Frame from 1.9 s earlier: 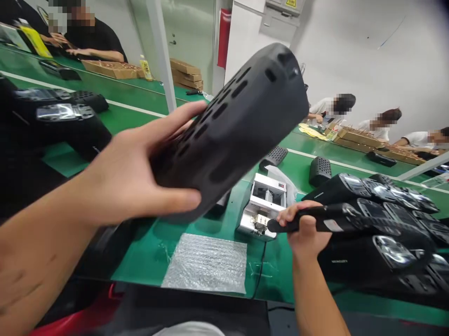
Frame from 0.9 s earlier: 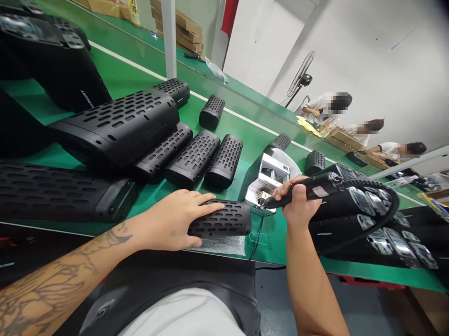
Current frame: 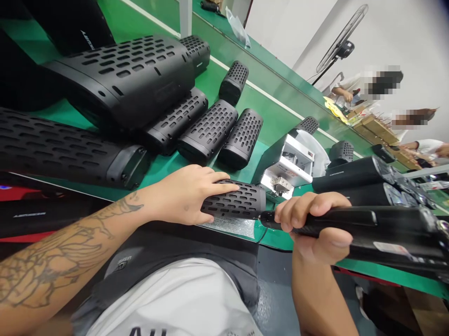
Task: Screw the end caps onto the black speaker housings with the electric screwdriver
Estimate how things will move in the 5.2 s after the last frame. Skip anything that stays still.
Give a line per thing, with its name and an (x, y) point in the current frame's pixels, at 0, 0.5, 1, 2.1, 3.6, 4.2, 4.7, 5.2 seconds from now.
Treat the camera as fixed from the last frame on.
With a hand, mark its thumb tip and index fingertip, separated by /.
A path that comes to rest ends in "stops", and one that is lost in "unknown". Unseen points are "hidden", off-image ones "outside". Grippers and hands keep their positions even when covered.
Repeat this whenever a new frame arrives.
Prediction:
black electric screwdriver: (354, 230) (342, 232) (351, 182) (322, 232) (349, 186) (360, 266) hidden hidden
black slotted speaker housing: (232, 200) (231, 200) (229, 201) (233, 201) (224, 201) (220, 203) (217, 204) (215, 204)
left hand: (209, 214)/(236, 189) (210, 215)/(238, 190) (211, 216)/(235, 189) (214, 220)/(237, 189) (208, 216)/(222, 189) (196, 225)/(200, 186) (198, 228)/(203, 190) (199, 227)/(203, 190)
right hand: (340, 239)/(315, 217) (307, 244)/(302, 230) (343, 171)/(334, 172) (298, 247)/(274, 221) (334, 169)/(327, 178) unknown

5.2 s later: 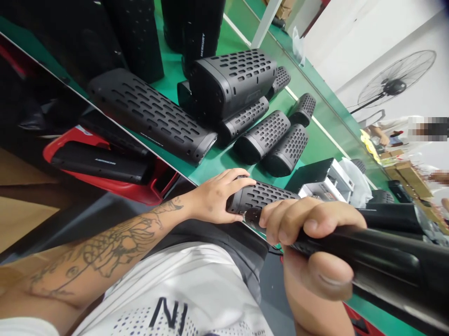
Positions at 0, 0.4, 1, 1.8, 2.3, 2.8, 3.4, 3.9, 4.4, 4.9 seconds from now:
black electric screwdriver: (361, 254) (343, 229) (362, 251) (405, 219) outside (436, 264) (435, 266) (400, 220) outside (414, 244)
black slotted speaker housing: (261, 200) (257, 200) (252, 197) (259, 229) (256, 194) (257, 195) (258, 196) (260, 197) stops
left hand: (240, 215)/(255, 185) (241, 217)/(255, 184) (243, 219)/(253, 185) (246, 243)/(282, 241) (260, 217)/(279, 188) (261, 218)/(280, 189) (264, 219)/(280, 188) (263, 218)/(280, 189) (249, 211)/(270, 185) (251, 213)/(273, 185)
right hand: (321, 277)/(315, 245) (296, 230)/(296, 220) (298, 263)/(288, 230) (392, 201)/(374, 209) outside (399, 254)/(383, 245) (406, 266)/(389, 253) (383, 198)/(374, 206) outside/(447, 265) (360, 236)/(350, 229)

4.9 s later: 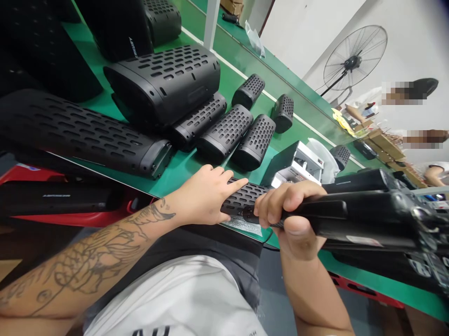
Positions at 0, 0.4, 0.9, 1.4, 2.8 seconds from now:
black electric screwdriver: (337, 217) (324, 210) (395, 199) (356, 188) (260, 267)
left hand: (227, 214)/(244, 181) (228, 212)/(244, 181) (228, 214)/(241, 183) (226, 215)/(241, 188) (211, 218)/(218, 174)
right hand: (288, 221)/(289, 213) (266, 220)/(278, 211) (375, 186)/(357, 182) (340, 172)/(335, 185) unknown

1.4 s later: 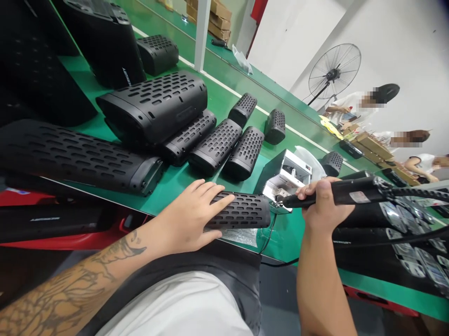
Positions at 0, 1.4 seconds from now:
black electric screwdriver: (337, 193) (225, 278)
left hand: (218, 228)/(232, 199) (203, 232)/(208, 187)

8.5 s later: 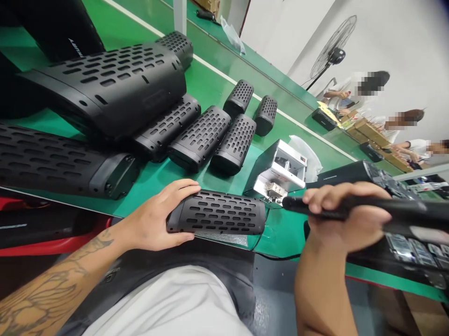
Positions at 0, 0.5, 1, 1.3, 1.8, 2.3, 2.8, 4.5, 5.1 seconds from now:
black electric screwdriver: (372, 213) (339, 197) (336, 298) (309, 274) (278, 280) (276, 277) (343, 193) hidden (136, 286)
black slotted speaker housing: (217, 213) (217, 214) (218, 215) (218, 215) (216, 216) (215, 215) (217, 218) (207, 220) (202, 221)
left hand: (190, 228)/(199, 189) (192, 232)/(192, 189) (193, 234)/(193, 189) (195, 235)/(194, 189) (196, 238)/(195, 188) (195, 238)/(193, 188) (193, 239)/(193, 196) (197, 247)/(195, 195) (197, 251)/(197, 196)
right hand: (373, 215)/(345, 198) (330, 191)/(323, 188) unknown

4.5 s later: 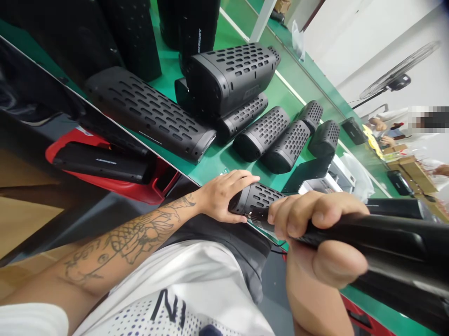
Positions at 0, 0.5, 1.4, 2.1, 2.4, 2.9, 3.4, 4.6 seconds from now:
black electric screwdriver: (365, 241) (344, 216) outside (408, 216) outside outside (432, 254) (411, 217)
black slotted speaker housing: (263, 203) (260, 202) (258, 214) (262, 227) (261, 197) (260, 191) (260, 192) (265, 196)
left hand: (247, 222)/(260, 178) (248, 225)/(261, 180) (239, 238)/(242, 195) (251, 242)/(287, 229) (261, 216)/(281, 191) (263, 214)/(279, 184) (266, 212)/(280, 184) (250, 211)/(271, 182)
right hand: (346, 271)/(328, 235) (298, 227)/(307, 220) outside (401, 199)/(379, 204) outside outside/(413, 250) (402, 256)/(378, 241) (400, 203)/(383, 207)

